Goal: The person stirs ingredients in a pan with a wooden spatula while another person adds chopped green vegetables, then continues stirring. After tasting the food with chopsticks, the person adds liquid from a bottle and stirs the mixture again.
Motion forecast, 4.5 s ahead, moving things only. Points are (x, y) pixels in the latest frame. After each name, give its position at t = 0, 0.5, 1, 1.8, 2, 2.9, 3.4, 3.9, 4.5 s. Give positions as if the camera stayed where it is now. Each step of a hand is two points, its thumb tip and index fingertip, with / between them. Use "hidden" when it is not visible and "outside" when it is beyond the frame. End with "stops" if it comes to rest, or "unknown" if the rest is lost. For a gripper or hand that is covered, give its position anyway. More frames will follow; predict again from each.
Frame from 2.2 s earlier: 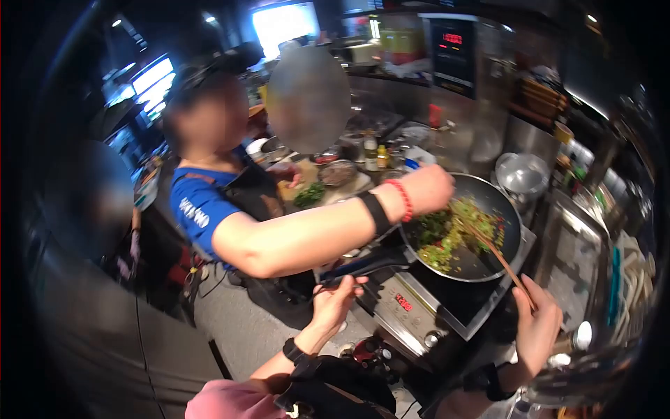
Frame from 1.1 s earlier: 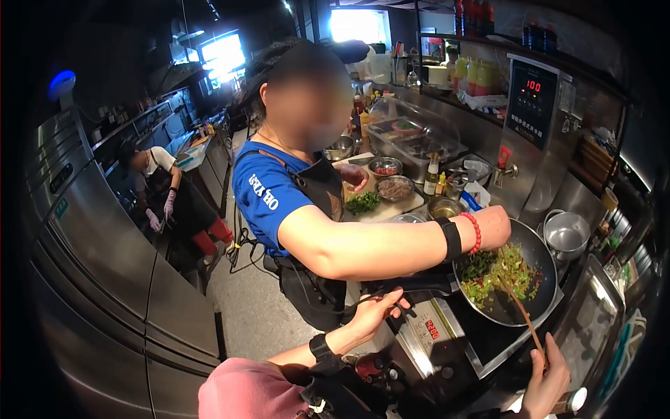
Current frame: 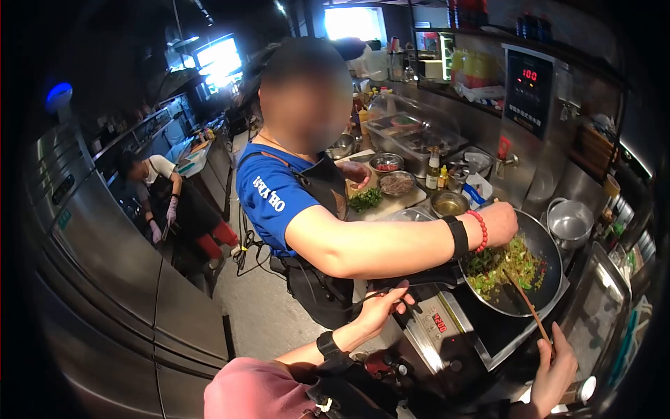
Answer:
wooden spatula: (527, 302) (535, 305) (552, 302) (536, 295) (547, 271) (520, 266) (552, 274) (506, 244) (511, 228)
black frying pan: (510, 263) (512, 262) (513, 264) (509, 262) (506, 260) (501, 254) (502, 250) (488, 247) (485, 244)
left hand: (403, 287)/(407, 285) (400, 284)/(405, 283) (400, 285)/(405, 282) (401, 277)/(411, 272) (404, 278)/(408, 282) (411, 277)/(410, 285) (410, 274)/(409, 280) (410, 270)/(410, 276) (408, 267)/(409, 273)
right hand: (543, 341)/(555, 326) (546, 341)/(558, 327) (553, 344)/(563, 330) (551, 329)/(559, 317) (545, 303)/(553, 295) (545, 275)/(548, 273) (573, 284)/(572, 276) (527, 258)/(528, 251) (530, 242)/(533, 236)

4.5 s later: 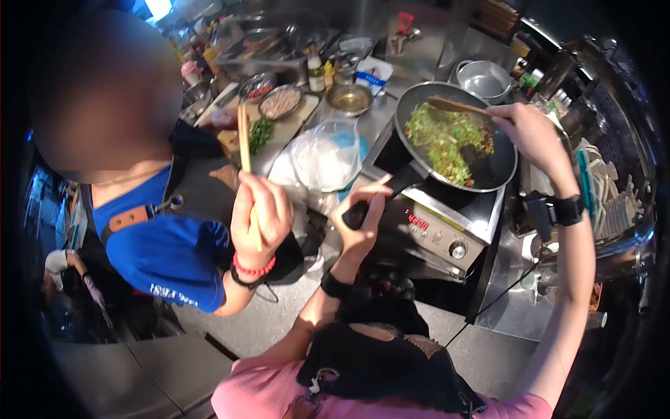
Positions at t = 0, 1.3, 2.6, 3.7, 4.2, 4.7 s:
wooden spatula: (467, 109) (515, 173) (481, 126) (506, 168) (482, 121) (500, 146)
right hand: (496, 121)/(493, 113) (548, 172)/(545, 166) (506, 140)/(507, 140) (540, 169)/(537, 162) (499, 144)/(496, 139) (534, 154)/(534, 151)

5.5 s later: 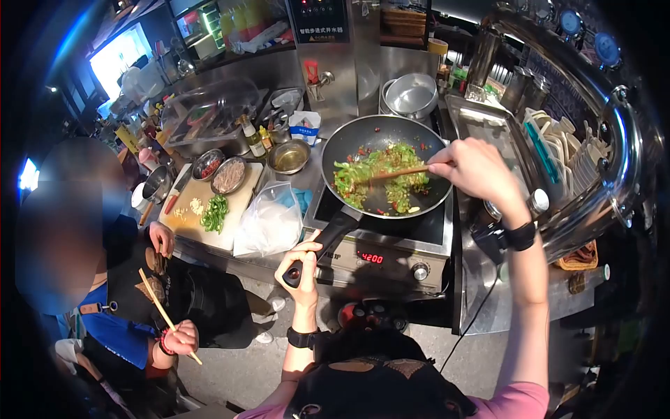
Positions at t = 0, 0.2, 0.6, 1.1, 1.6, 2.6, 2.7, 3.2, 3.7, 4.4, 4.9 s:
wooden spatula: (400, 173) (396, 156) (461, 177) (449, 163) (442, 161) (417, 175) (410, 182) (399, 206) (401, 212) (400, 212) (437, 161)
left hand: (311, 253)/(313, 259) (309, 255)/(310, 259) (309, 263)/(301, 249) (374, 343)/(384, 329) (491, 381)/(495, 362) (358, 233)/(353, 227) (350, 233)/(345, 227) (346, 239)/(340, 233) (347, 245)/(339, 237) (344, 246)/(335, 237) (442, 349)/(438, 327)
right hand: (440, 169)/(440, 166) (424, 177)/(420, 165) (493, 199)/(492, 186) (486, 182)/(485, 174) (483, 176)/(480, 168) (487, 174)/(474, 180) (484, 177)/(472, 183) (477, 192)/(463, 195) (476, 197)/(462, 200) (475, 196)/(461, 198) (500, 168)/(486, 171)

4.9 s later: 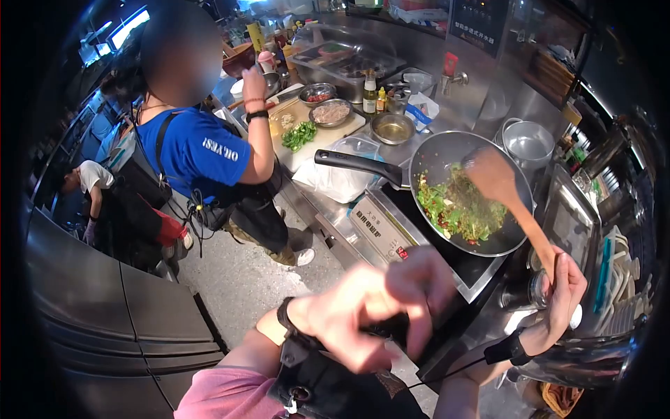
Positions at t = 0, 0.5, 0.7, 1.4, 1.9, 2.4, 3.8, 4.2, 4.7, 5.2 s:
wooden spatula: (516, 207) (526, 205) (526, 208) (538, 210) (542, 214) (541, 213) (544, 226) stops
left hand: (395, 365)/(409, 342) outside (393, 417)/(403, 393) (247, 207)/(264, 229) (236, 212)/(253, 238) (232, 258)/(250, 282) (292, 288)/(295, 303) (305, 293)/(294, 298) (306, 289)/(303, 305) (298, 288)/(300, 305)

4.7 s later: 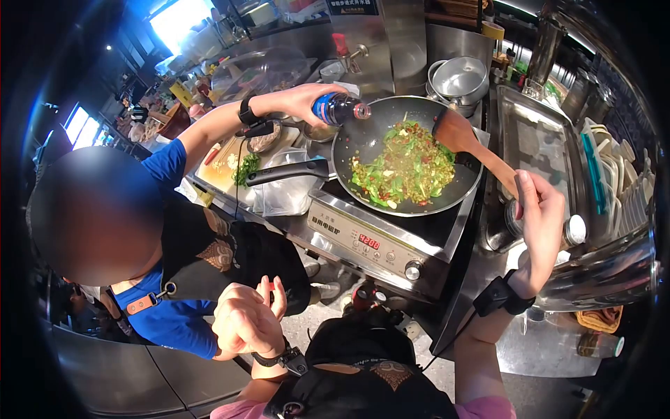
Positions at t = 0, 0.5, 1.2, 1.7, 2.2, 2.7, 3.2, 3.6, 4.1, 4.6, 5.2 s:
wooden spatula: (478, 151) (481, 151) (439, 142) (415, 191) (416, 144) (417, 141) (375, 153) (393, 131) (406, 171) (401, 123) (424, 121)
left hand: (244, 307)/(255, 321) (236, 308)/(252, 323) (299, 184)/(278, 162) (305, 186)/(292, 174) (302, 189)/(295, 172) (302, 191)/(293, 173) (291, 199)/(279, 179) stops
right hand: (523, 171)/(513, 180) (524, 171)/(515, 179) (463, 165)/(464, 162) (484, 180)/(465, 172) (456, 166)/(444, 152) (472, 154)/(472, 149) (432, 158)/(425, 153) (436, 133)/(432, 127) (461, 162)/(452, 157) (438, 142)/(434, 134) (464, 125)/(466, 125)

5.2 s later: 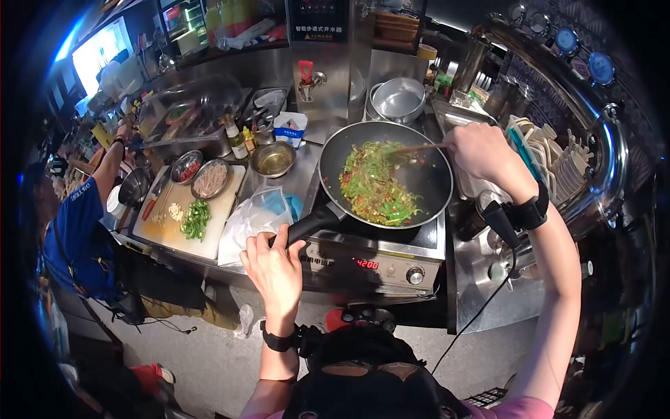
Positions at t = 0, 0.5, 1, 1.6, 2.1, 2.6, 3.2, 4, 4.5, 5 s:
wooden spatula: (421, 148) (436, 194) (392, 160) (404, 144) (432, 177) (399, 166) (393, 139) (396, 143) (427, 173) (421, 182)
right hand: (458, 149)/(455, 148) (487, 175)/(475, 174) (422, 169)/(412, 161) (434, 160)/(424, 152) (471, 167)/(466, 166) (431, 165)/(427, 162) (421, 147)/(414, 141) (428, 159)/(421, 152) (471, 162)/(467, 159) (468, 177)/(460, 176)

